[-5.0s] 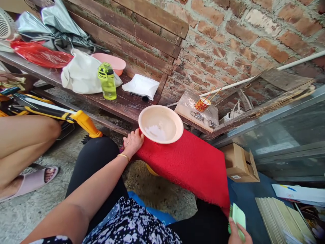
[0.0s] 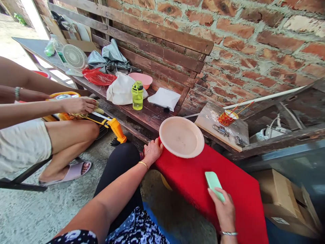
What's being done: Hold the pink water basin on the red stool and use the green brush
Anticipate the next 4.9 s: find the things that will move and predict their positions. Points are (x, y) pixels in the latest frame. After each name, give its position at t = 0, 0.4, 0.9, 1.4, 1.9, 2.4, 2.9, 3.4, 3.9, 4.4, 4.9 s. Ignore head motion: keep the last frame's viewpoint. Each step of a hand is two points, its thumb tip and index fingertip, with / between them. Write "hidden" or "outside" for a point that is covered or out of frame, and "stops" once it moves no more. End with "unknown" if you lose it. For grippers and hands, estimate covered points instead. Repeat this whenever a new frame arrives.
mint green scrub brush: (215, 186) (212, 169) (209, 151) (258, 183) (202, 157) (283, 231) (206, 168) (265, 222) (231, 193) (225, 185) (250, 206)

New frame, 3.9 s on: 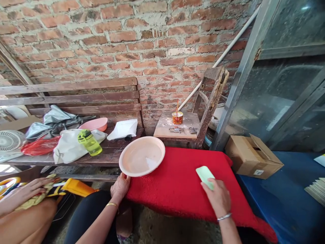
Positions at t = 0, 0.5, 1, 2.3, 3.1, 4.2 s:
mint green scrub brush: (206, 177) (196, 174) (224, 177) (192, 171) (239, 178) (196, 175)
right hand: (204, 184)/(207, 181) (193, 179)/(196, 177) (220, 181)/(225, 182) (190, 175)/(195, 175) (228, 176)/(233, 181) (194, 180)/(199, 181)

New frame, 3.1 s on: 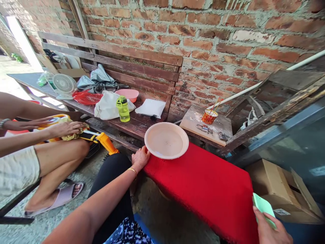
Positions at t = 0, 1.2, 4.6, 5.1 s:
mint green scrub brush: (264, 209) (213, 182) hidden outside
right hand: (250, 201)/(253, 207) (212, 186)/(214, 188) unknown

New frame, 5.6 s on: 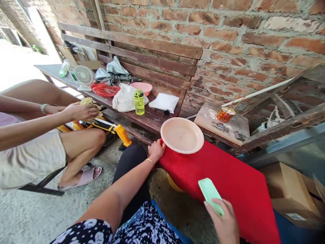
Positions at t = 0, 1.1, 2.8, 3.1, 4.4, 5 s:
mint green scrub brush: (211, 195) (196, 179) outside (227, 213) (250, 227) (206, 171)
right hand: (209, 202)/(212, 201) (195, 186)/(198, 186) outside (227, 221)/(230, 220) (243, 234)/(245, 231) (203, 175)/(206, 177)

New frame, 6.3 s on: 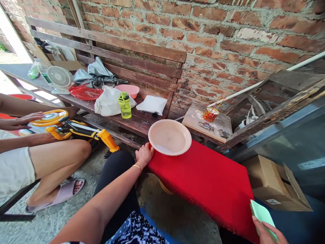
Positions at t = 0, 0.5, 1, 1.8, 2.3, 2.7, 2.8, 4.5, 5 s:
mint green scrub brush: (204, 185) (191, 181) (246, 210) (261, 230) (223, 208) (226, 196) (217, 189) (237, 175) (200, 147)

